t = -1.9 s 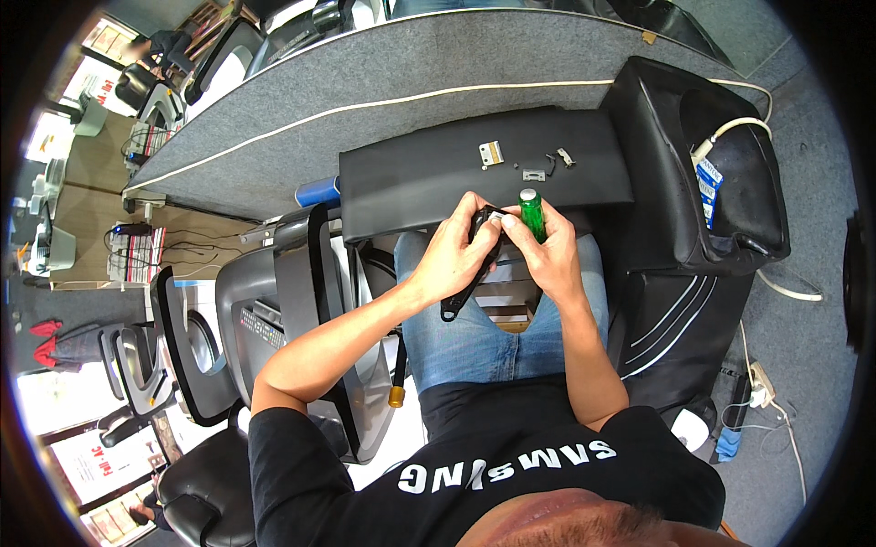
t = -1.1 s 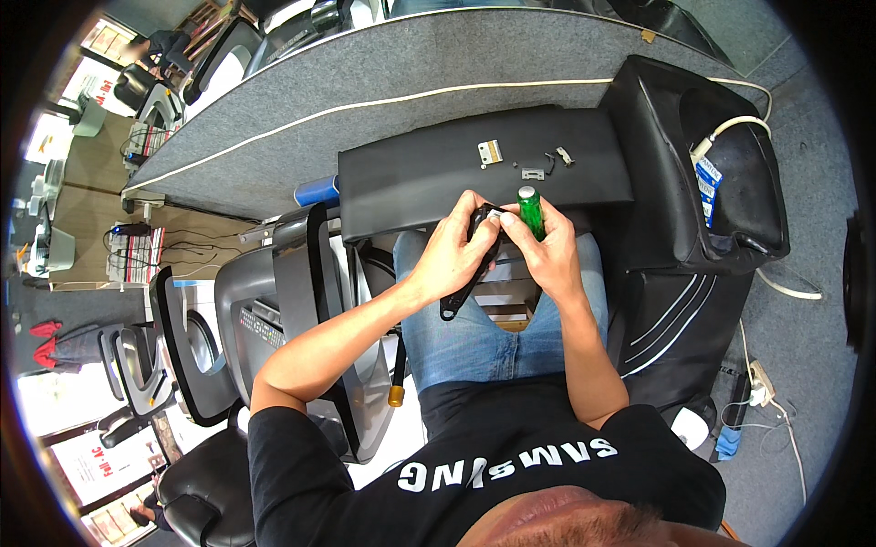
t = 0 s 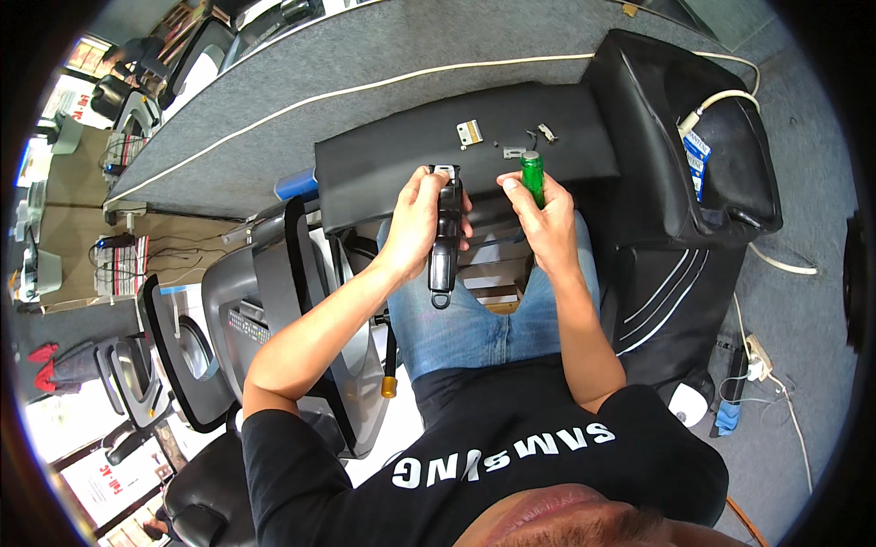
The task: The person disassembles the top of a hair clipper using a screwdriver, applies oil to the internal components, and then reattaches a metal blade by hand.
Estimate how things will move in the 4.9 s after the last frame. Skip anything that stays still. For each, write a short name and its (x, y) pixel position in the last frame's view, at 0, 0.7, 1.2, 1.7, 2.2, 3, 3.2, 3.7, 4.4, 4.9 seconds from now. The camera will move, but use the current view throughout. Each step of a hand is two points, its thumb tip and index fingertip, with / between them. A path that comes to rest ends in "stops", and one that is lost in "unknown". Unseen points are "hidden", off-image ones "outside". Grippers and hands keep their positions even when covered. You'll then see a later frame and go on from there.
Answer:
green-handled screwdriver: (534, 186) (514, 195) (514, 195) (542, 176) (561, 168) (538, 181) (529, 181) (518, 182) (593, 191) (571, 192)
right hand: (507, 183)/(502, 186) (488, 193)/(485, 191) (488, 194)/(486, 192) (520, 175)/(520, 168) (545, 168)/(531, 167) (509, 179)/(511, 176) (501, 181)/(506, 180) (495, 181)/(502, 181) (591, 187)/(566, 172) (553, 192)/(539, 179)

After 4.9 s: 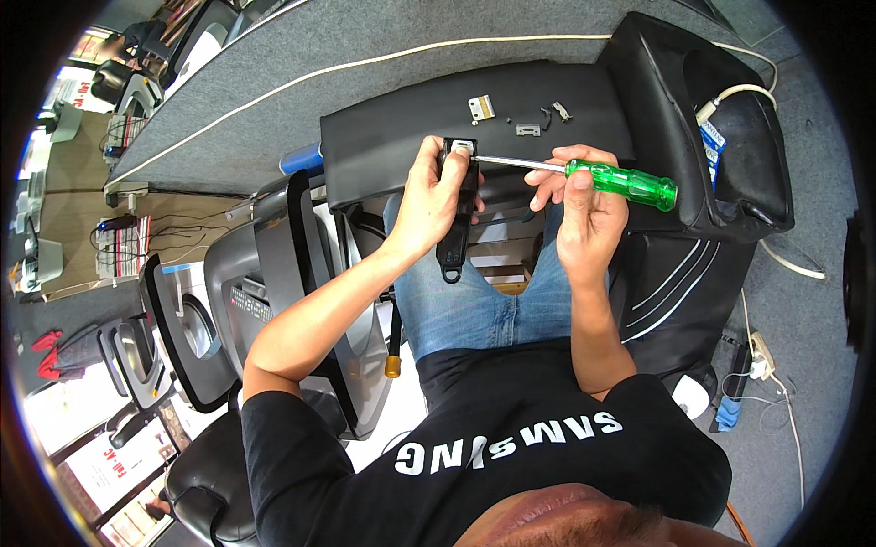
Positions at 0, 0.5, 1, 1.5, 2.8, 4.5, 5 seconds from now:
black hair clipper: (457, 211) (459, 212) (466, 221) (469, 224) (450, 193) (451, 192) (443, 187)
green-handled screwdriver: (589, 172) (612, 175) (536, 169) (531, 170) (525, 168) hidden (529, 121)
left hand: (463, 146)/(463, 156) (465, 146)/(463, 159) (480, 166)/(477, 170) (489, 172)/(483, 177) (446, 130)/(449, 144) (450, 127)/(452, 143) (429, 120)/(446, 132)
right hand: (570, 171)/(556, 156) (605, 160)/(576, 169) (503, 176)/(500, 157) (504, 176)/(498, 163) (507, 171)/(526, 182) (507, 123)/(512, 126) (525, 124)/(526, 122)

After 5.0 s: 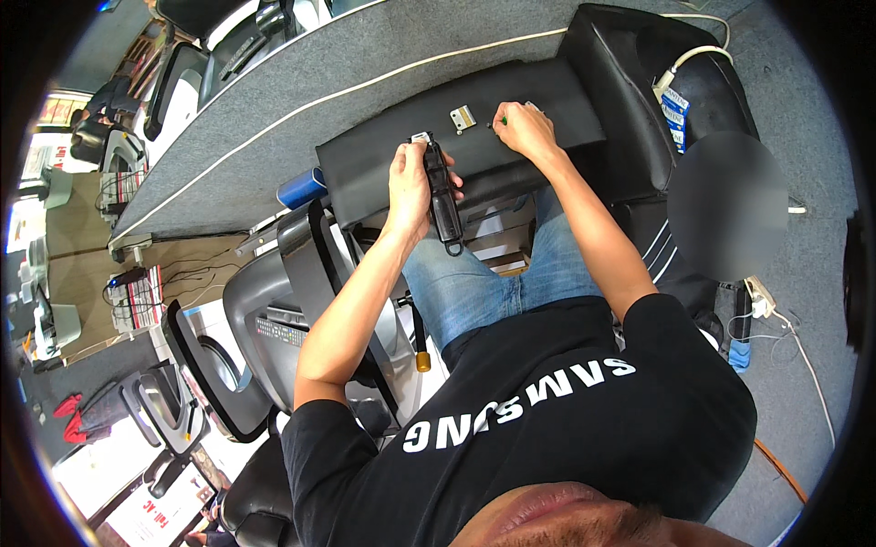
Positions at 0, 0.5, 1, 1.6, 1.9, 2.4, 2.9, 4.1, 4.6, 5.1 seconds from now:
black hair clipper: (441, 196) (442, 194) (445, 194) (444, 196) (444, 196) (443, 196) (443, 198) (450, 208) (453, 213) (453, 217)
green-handled screwdriver: (504, 122) hidden hidden hidden hidden (517, 125) (549, 158) (517, 151) (511, 156) (505, 157)
small silver cutter blade: hidden hidden (499, 128) hidden hidden hidden (503, 107) (465, 145) (460, 153) (458, 157)
left hand: (419, 140)/(434, 147) (421, 140)/(437, 152) (424, 141)/(437, 153) (425, 142)/(438, 154) (426, 142)/(437, 153) (425, 142)/(436, 154) (428, 143)/(440, 154) (449, 159)/(450, 162) (455, 161)/(460, 164) (460, 167)/(464, 173)
right hand: (500, 125)/(500, 122) (488, 124)/(493, 119) (502, 132)/(507, 120) (503, 136)/(510, 125) (503, 136)/(511, 131) (505, 125)/(515, 124) (506, 112)/(504, 115) (479, 152)/(475, 147) (474, 156)/(471, 151) (475, 158)/(473, 152)

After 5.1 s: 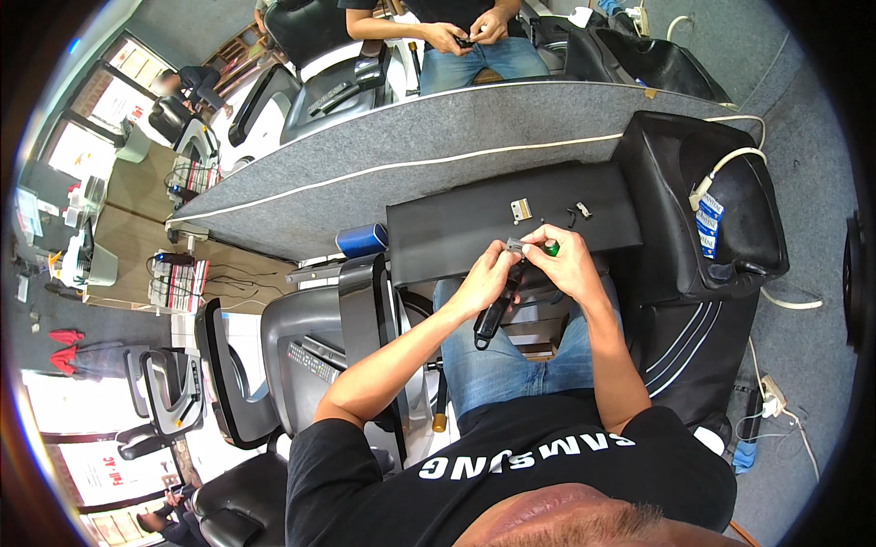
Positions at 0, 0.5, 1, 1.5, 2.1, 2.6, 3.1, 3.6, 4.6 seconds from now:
green-handled screwdriver: (553, 252) (552, 251) (551, 252) (553, 253) (552, 252) (552, 251) (550, 252) (549, 251) (553, 274)
left hand: (513, 253)/(515, 260) (514, 252)/(515, 260) (518, 248)/(514, 263) (517, 246)/(510, 263) (514, 245)/(510, 257) (514, 246)/(511, 256) (513, 246)/(510, 256) (509, 248)/(510, 252) (493, 237)/(515, 260)

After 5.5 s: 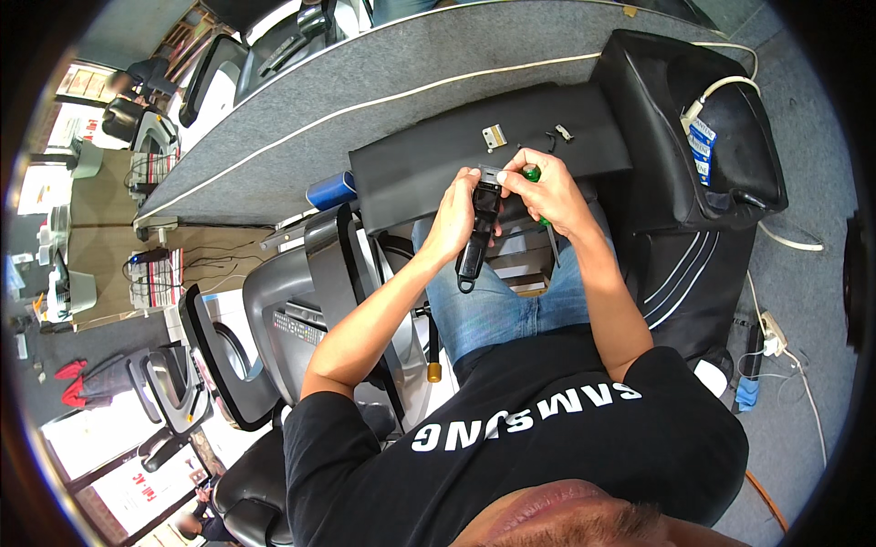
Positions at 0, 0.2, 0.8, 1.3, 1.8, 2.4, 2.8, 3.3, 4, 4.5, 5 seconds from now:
black hair clipper: (479, 232) (479, 232) (479, 231) (478, 231) (478, 231) (477, 231) (476, 230) (475, 230) (475, 231) (465, 215) (465, 215)
green-handled screwdriver: (541, 209) (540, 210) (540, 209) (539, 210) (537, 210) (536, 211) (535, 210) (534, 211) (534, 215) (535, 164) (530, 167)
small silver cutter blade: (490, 174) (490, 174) (486, 169) (484, 168) (484, 169) (483, 168) (482, 169) (480, 169) (480, 170) (456, 153) (457, 152)
left hand: (470, 171)/(492, 190) (472, 172)/(492, 190) (478, 170)/(487, 187) (476, 167)/(485, 185) (474, 167)/(487, 186) (472, 167)/(487, 185) (472, 167)/(483, 184) (471, 167)/(482, 184) (473, 166)/(483, 183) (447, 152)/(466, 168) (448, 151)/(463, 167)
right hand: (501, 175)/(504, 178) (501, 175)/(505, 179) (500, 172)/(501, 175) (500, 174)/(500, 178) (498, 173)/(501, 178) (497, 173)/(499, 178) (497, 173)/(501, 179) (496, 173)/(498, 179) (494, 173)/(496, 178) (511, 156)/(518, 158) (492, 151)/(496, 148)

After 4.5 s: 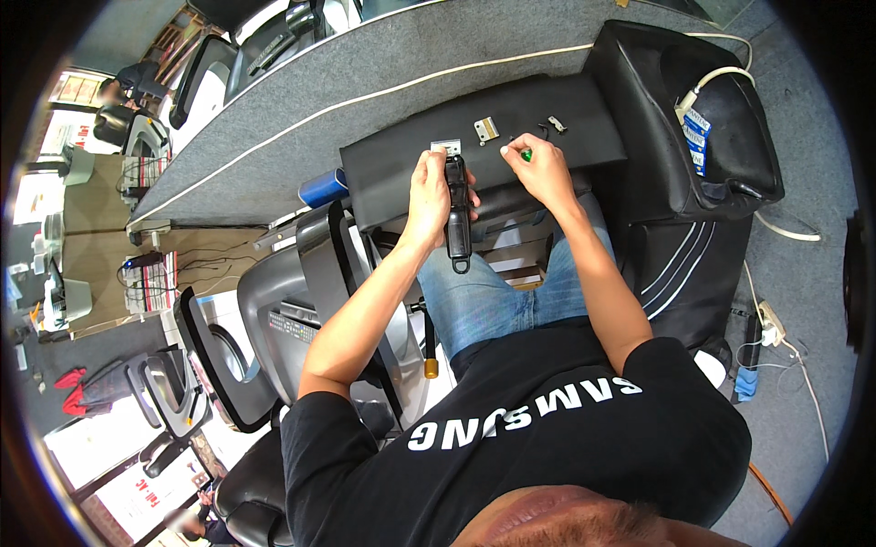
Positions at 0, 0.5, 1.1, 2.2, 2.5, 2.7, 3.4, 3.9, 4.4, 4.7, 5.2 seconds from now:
green-handled screwdriver: (527, 156) (522, 159) (515, 163) hidden hidden (498, 118) (561, 164) (544, 189) (537, 200) (529, 203) (521, 168)
small silver cutter blade: (446, 146) (447, 146) (455, 150) (440, 144) (438, 142) (439, 142) (443, 145) (446, 147) (453, 149) (459, 151) (466, 155)
large metal comb blade: (486, 130) (486, 130) (486, 130) (484, 129) (484, 128) (485, 121) (542, 119) (502, 149) (522, 162) (487, 159) (475, 157)
left hand: (437, 146)/(458, 162) (439, 145)/(454, 161) (449, 150)/(465, 162) (433, 143)/(451, 157) (432, 142)/(449, 157) (430, 142)/(448, 157) (436, 145)/(453, 158) (437, 146)/(453, 161) (445, 148)/(456, 161) (451, 150)/(459, 164) (459, 156)/(468, 170)
right hand: (503, 149)/(510, 151) (484, 144)/(488, 141) (473, 150)/(473, 149) (490, 134)/(505, 129) (489, 133)/(504, 126) (486, 128)/(501, 124) (543, 114)/(541, 120) (509, 144)/(504, 144) (519, 142)/(509, 142) (488, 156)/(493, 162) (481, 164)/(485, 166)

